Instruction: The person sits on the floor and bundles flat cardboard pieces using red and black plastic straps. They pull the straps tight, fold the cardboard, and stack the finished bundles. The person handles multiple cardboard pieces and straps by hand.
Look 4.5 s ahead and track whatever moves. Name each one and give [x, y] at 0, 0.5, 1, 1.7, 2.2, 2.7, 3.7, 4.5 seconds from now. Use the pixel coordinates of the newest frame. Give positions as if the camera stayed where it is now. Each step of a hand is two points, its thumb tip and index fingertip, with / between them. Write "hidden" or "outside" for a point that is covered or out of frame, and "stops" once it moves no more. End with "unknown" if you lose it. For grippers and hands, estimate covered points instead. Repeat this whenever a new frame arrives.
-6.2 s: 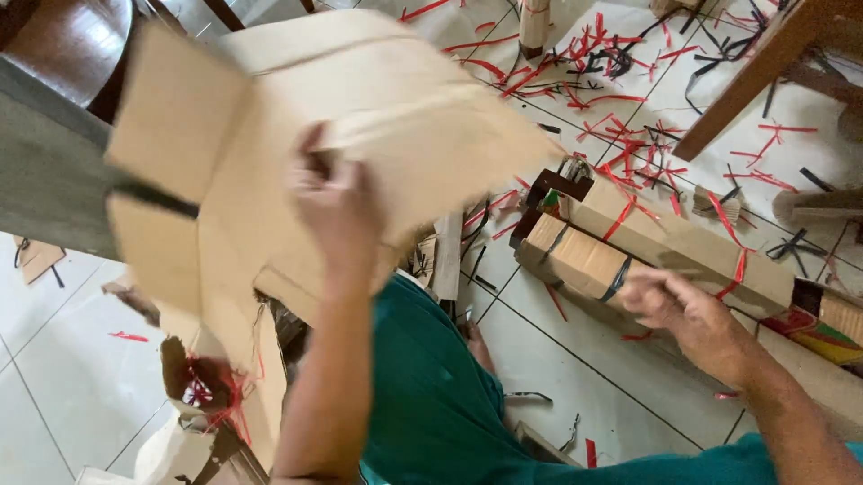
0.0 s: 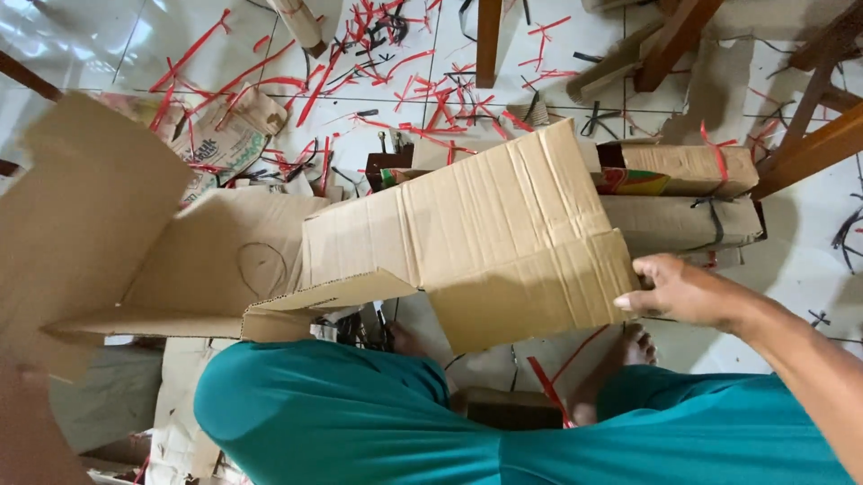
flattened Yupi cardboard box: [310, 256] [287, 254] [260, 197] [407, 230] [405, 214] [461, 137] [534, 347] [555, 389]
right hand: [606, 309]/[630, 303] [575, 349]/[581, 352] [628, 227]/[611, 240] [518, 290]/[522, 273] [533, 285]/[557, 251] [570, 238]/[554, 227] [620, 348]/[626, 347] [627, 409]/[648, 378]

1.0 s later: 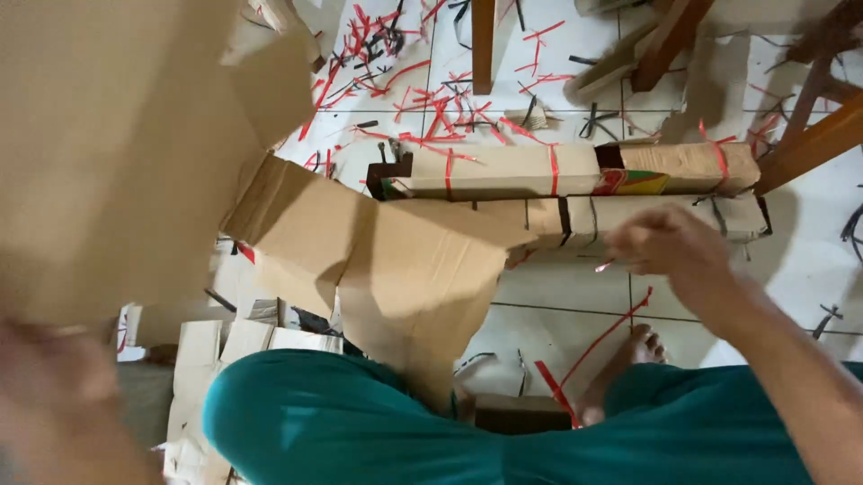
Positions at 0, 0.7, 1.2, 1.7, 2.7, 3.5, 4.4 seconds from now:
flattened Yupi cardboard box: [263, 202] [410, 232] [407, 217] [449, 140] [539, 348] [562, 391] [548, 383]
left hand: outside/[8, 246] [336, 205]/[310, 189] [275, 190]/[251, 186] [383, 252]/[401, 251] [620, 453]/[653, 434] [526, 381]/[531, 336] [504, 365]/[508, 316]
right hand: [629, 226]/[612, 239] [522, 290]/[525, 274] [537, 285]/[561, 251] [572, 237]/[557, 227] [628, 347]/[634, 346] [636, 409]/[657, 378] [569, 311]/[561, 266]

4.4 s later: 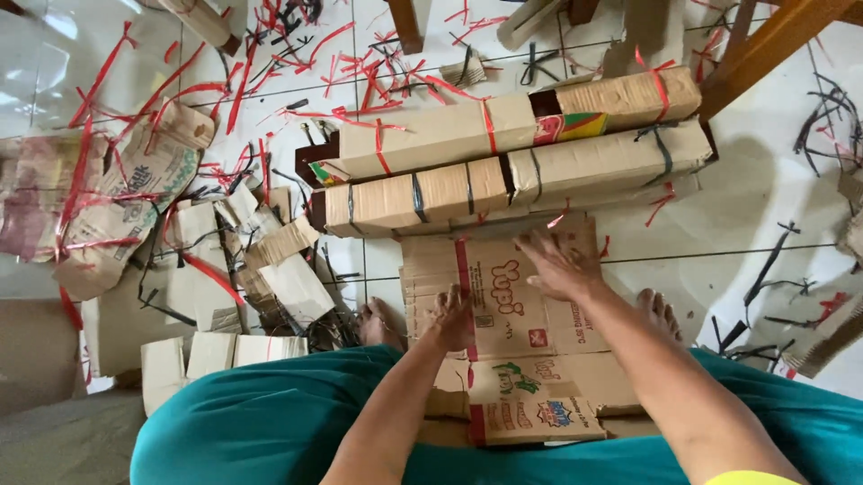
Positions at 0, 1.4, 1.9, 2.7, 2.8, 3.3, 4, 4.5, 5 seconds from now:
two-tone cardboard bundle with black straps: [512, 182] [512, 182] [497, 140] [530, 266] [527, 263] [521, 250] [514, 202] stops
plain cardboard bundle with red straps: [533, 220] [533, 220] [533, 220] [533, 220] [533, 220] [533, 220] [517, 153] [528, 259] [531, 303]
left hand: [476, 339]/[473, 290] [316, 208]/[316, 211] [324, 185]/[334, 210] [358, 287]/[355, 267] [363, 301]/[352, 269] [358, 258]/[344, 263] [357, 209]/[331, 221] [318, 252]/[324, 290] [341, 306]/[331, 302]
right hand: [526, 277]/[513, 233] [724, 154]/[745, 158] [687, 129]/[723, 142] [724, 224]/[729, 242] [706, 226]/[717, 237] [704, 213]/[716, 219] [677, 154]/[701, 162] [763, 185]/[771, 202] [711, 260]/[734, 262]

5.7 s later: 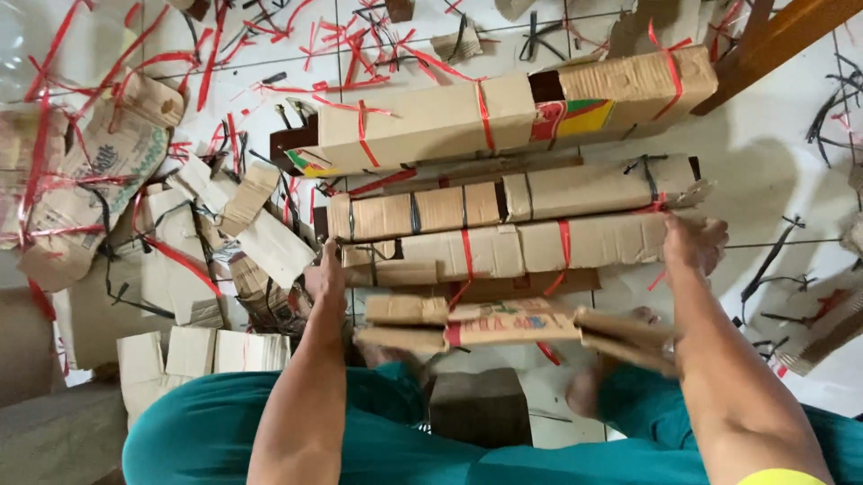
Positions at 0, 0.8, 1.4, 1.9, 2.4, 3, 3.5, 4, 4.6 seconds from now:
flattened Yupi cardboard box: [506, 307] [500, 278] [512, 314] [505, 321] stops
red-strapped cardboard bundle with colorful print: [496, 116] [496, 116] [496, 116] [498, 115] [500, 125] [503, 206] [502, 243] [506, 247] [509, 264]
left hand: [331, 243]/[333, 270] [344, 223]/[387, 240] [461, 328]/[451, 300] [478, 346]/[471, 321] [291, 155]/[285, 173] [296, 251]/[269, 246] [307, 273]/[270, 283] [451, 298]/[443, 221] [445, 301]/[450, 240]
right hand: [672, 216]/[704, 226] [702, 205]/[663, 213] [598, 162]/[600, 133] [508, 144]/[504, 60] [521, 133]/[515, 96] [534, 228]/[519, 180] [528, 268]/[514, 222] [508, 162]/[507, 126] [496, 138]/[495, 116]

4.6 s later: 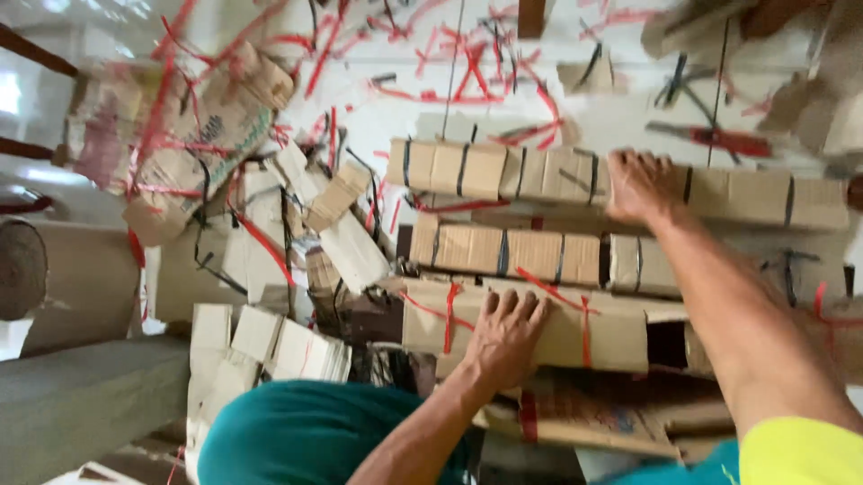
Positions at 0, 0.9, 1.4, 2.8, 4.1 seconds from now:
red-strapped cardboard bundle with colorful print: [600, 334] [602, 331] [601, 330] [589, 331] [418, 356]
plain cardboard bundle with black straps: [607, 183] [591, 258] [604, 280] [588, 274] [586, 279]
left hand: [525, 361]/[546, 301] [528, 370]/[544, 302] [550, 295]/[532, 240] [549, 265]/[517, 225] [555, 270]/[532, 221]
right hand: [613, 191]/[616, 166] [609, 265]/[595, 219] [598, 287]/[594, 233] [564, 352]/[551, 304] [597, 462]/[567, 415]

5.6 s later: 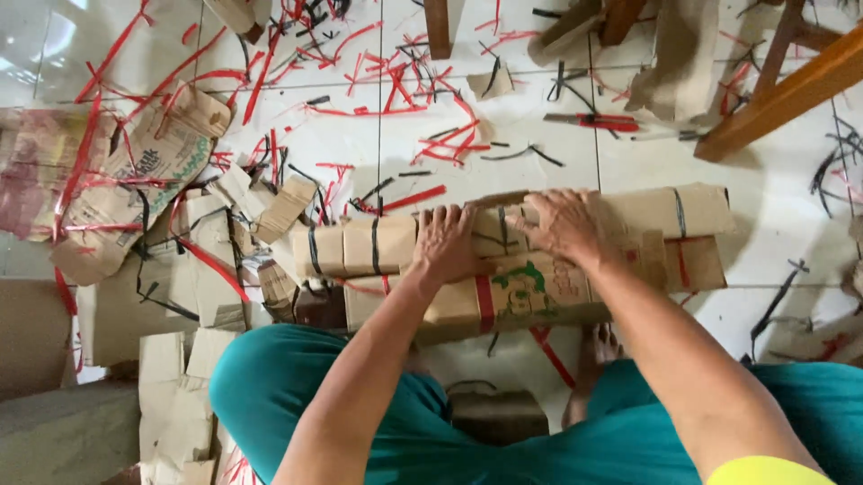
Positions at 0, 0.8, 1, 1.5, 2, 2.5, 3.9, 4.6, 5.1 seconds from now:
flattened Yupi cardboard box: [526, 294] [529, 309] [536, 318] [538, 323] [537, 323] [535, 318] [534, 306] [530, 306] [537, 308]
plain cardboard bundle with black straps: [512, 229] [519, 246] [517, 243] [520, 256] [525, 257] [525, 257] [508, 247] stops
left hand: [500, 271]/[472, 212] [507, 294]/[473, 234] [506, 290]/[473, 233] [507, 300]/[478, 241] [509, 294]/[505, 218] [501, 291]/[495, 227] [531, 324]/[539, 273] [527, 332]/[540, 276] [525, 341]/[539, 277]
right hand: [510, 221]/[530, 199] [510, 219]/[508, 191] [514, 214]/[513, 214] [516, 230]/[519, 232] [513, 234]/[516, 235] [496, 216]/[517, 237] [484, 213]/[517, 233] [493, 211]/[514, 214] [551, 338]/[527, 263]

